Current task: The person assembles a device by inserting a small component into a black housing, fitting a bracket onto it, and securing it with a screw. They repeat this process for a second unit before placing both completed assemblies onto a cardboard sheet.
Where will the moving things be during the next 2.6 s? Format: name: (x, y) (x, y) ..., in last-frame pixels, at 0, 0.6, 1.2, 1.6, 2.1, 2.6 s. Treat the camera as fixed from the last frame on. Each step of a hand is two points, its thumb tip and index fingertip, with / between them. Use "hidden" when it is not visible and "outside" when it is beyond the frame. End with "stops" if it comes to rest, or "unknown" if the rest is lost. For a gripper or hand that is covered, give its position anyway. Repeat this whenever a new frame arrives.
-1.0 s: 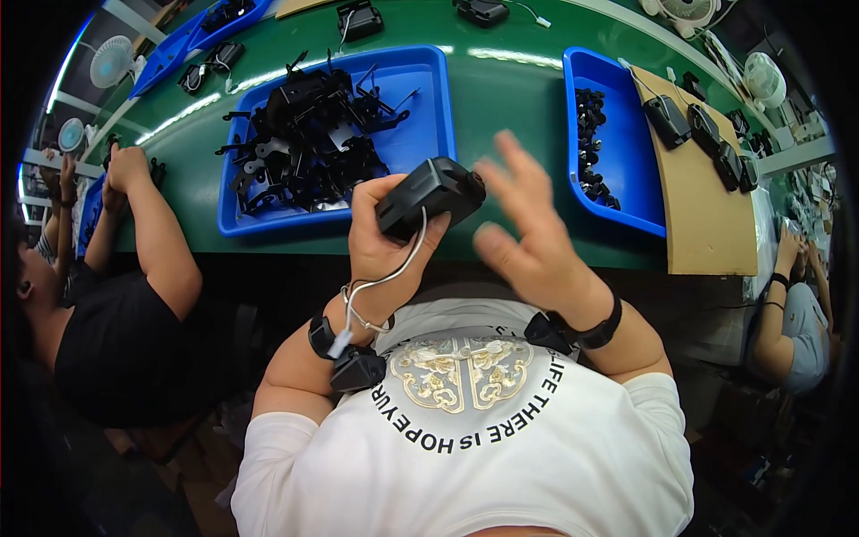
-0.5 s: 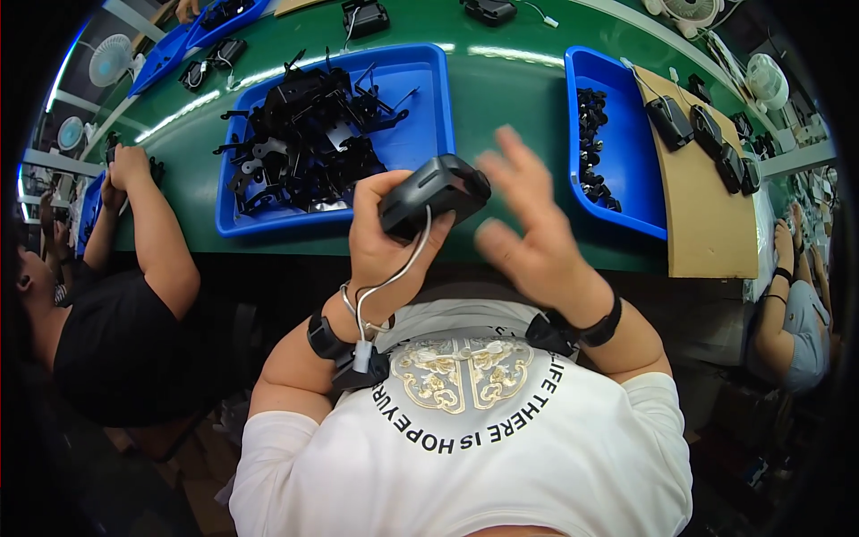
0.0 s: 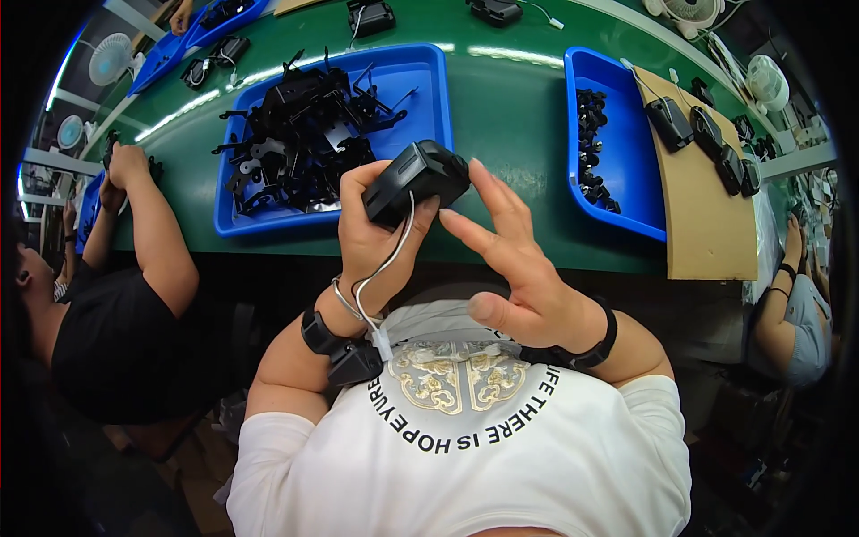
black housing with bracket and white cable: (416, 184) (412, 181) (443, 234) (446, 231) (462, 237) (444, 227)
left hand: (434, 202)/(391, 171) (435, 207)/(395, 167) (454, 254)/(435, 206) (457, 257)/(441, 204) (471, 264)/(453, 212) (460, 253)/(444, 203)
right hand: (474, 261)/(477, 176) (496, 275)/(475, 200) (492, 228)/(471, 211) (498, 232)/(472, 221) (503, 218)/(486, 194) (498, 226)/(476, 209)

